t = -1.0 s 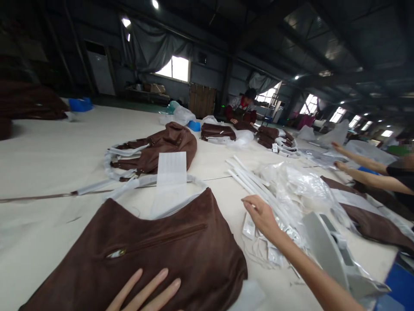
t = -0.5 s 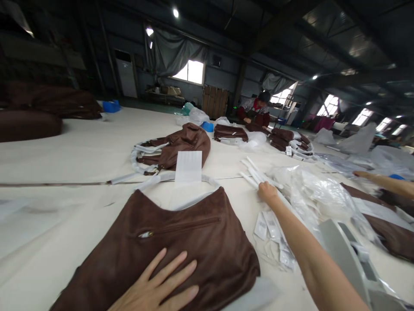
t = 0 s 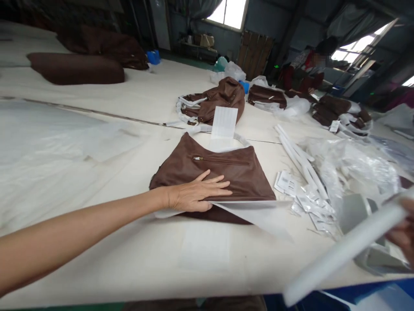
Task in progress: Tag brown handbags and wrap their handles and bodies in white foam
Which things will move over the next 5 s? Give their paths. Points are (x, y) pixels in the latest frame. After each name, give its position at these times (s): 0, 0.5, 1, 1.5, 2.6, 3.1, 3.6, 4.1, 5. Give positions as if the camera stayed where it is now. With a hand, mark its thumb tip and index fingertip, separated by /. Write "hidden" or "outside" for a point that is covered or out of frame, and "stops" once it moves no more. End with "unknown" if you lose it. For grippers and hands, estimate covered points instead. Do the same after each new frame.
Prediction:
brown leather handbag: (210, 177) (215, 176) (219, 173) (211, 178) (217, 178) stops
white foam tube: (285, 176) (267, 231) (232, 209) (254, 212) hidden hidden hidden hidden hidden
white foam wrapping band: (224, 127) (224, 127) (224, 127) (224, 127) (224, 127) (224, 127) (220, 124) (222, 127) (219, 177)
thin white foam sheet: (249, 212) (244, 209) (199, 223) (226, 224) (239, 229) stops
left hand: (209, 208)/(232, 195) (219, 212)/(235, 193) (219, 209)/(235, 194) (206, 209)/(232, 203) (203, 211)/(232, 205) (210, 210)/(227, 193) (210, 203)/(226, 192) (210, 205)/(224, 190) (206, 198)/(215, 191)

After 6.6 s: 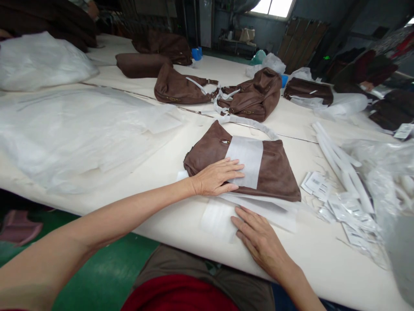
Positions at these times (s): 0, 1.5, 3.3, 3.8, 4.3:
left hand: (237, 188)/(244, 177) (232, 191)/(243, 186) unknown
right hand: (245, 234)/(233, 219) (251, 193)/(240, 189) outside outside (411, 308)/outside

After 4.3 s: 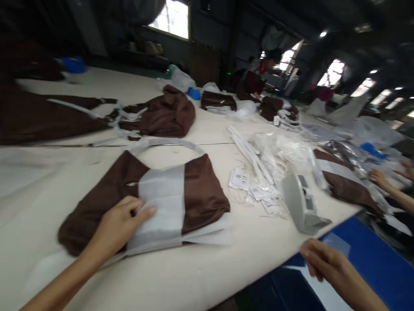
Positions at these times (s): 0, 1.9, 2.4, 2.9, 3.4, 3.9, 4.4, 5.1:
white foam wrapping band: (160, 207) hidden hidden (157, 214) (159, 217) (154, 215) (158, 216) (159, 199)
piece of clear tape: (301, 249) (178, 191) (178, 191) (178, 191) (178, 191) (178, 191) (178, 191) hidden
piece of clear tape: hidden (315, 207) (321, 227) (220, 239) (141, 208) (141, 205) (149, 202) hidden
right hand: (297, 248)/(308, 268) (315, 203)/(319, 210) (319, 225)/(327, 237) (206, 240)/(222, 251) (149, 209)/(153, 211) (152, 205)/(153, 206) (151, 200)/(162, 196) (144, 244)/(148, 211)

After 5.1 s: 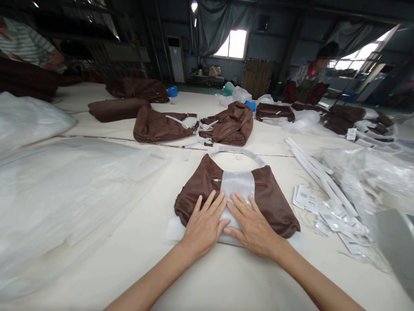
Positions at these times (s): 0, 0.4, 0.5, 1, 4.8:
left hand: (227, 218)/(229, 199) (227, 220)/(228, 200) (231, 221)/(231, 199) (233, 226)/(232, 203) (176, 139)/(173, 135)
right hand: (228, 230)/(228, 203) (232, 224)/(232, 201) (233, 223)/(233, 200) (236, 225)/(239, 201) unknown

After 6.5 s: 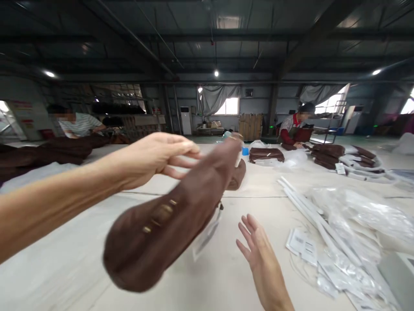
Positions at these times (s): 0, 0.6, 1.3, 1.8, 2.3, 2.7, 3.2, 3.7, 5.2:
brown leather handbag: (171, 220) (206, 265) (201, 275) (205, 261) (213, 261) (197, 264) (195, 255) (192, 257) (188, 264)
white hang tag with string: hidden hidden hidden hidden hidden (328, 264) (322, 267) (307, 267) (264, 265)
left hand: (198, 139)/(196, 146) (194, 241)/(189, 228) (255, 228)/(251, 234) (264, 242)/(258, 245) (267, 257)/(261, 260) (264, 252)/(257, 251) (260, 249)/(258, 252) (260, 251)/(258, 257) (250, 243)/(251, 242)
right hand: (260, 230)/(249, 219) (250, 257)/(257, 240) (264, 242)/(266, 243) (257, 262)/(261, 261) outside (315, 274)/(311, 278) (308, 267)/(305, 271) (301, 270)/(292, 271) (260, 239)/(261, 245)

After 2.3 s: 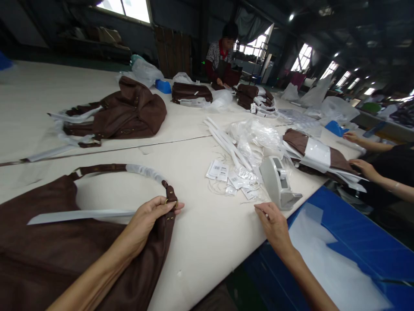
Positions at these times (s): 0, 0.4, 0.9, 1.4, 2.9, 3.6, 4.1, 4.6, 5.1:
brown leather handbag: (81, 251) (35, 276) (36, 260) (25, 269) outside outside outside outside outside
white hang tag with string: hidden (232, 184) (228, 187) (218, 192) (170, 214) (171, 222) (164, 221) (160, 227) (166, 226)
left hand: (177, 203)/(173, 207) (171, 201)/(169, 201) (167, 200)/(170, 201) (168, 201)/(169, 207) (152, 200)/(156, 197) (149, 200)/(153, 198) (148, 201)/(154, 199) (147, 201)/(152, 201) (150, 203)/(159, 204)
right hand: (258, 209)/(253, 208) (222, 194)/(220, 198) (218, 192)/(216, 195) (213, 196)/(207, 199) (164, 191)/(170, 195) (164, 205)/(170, 211) (155, 211)/(158, 216) (162, 210)/(164, 207) (165, 207)/(167, 205)

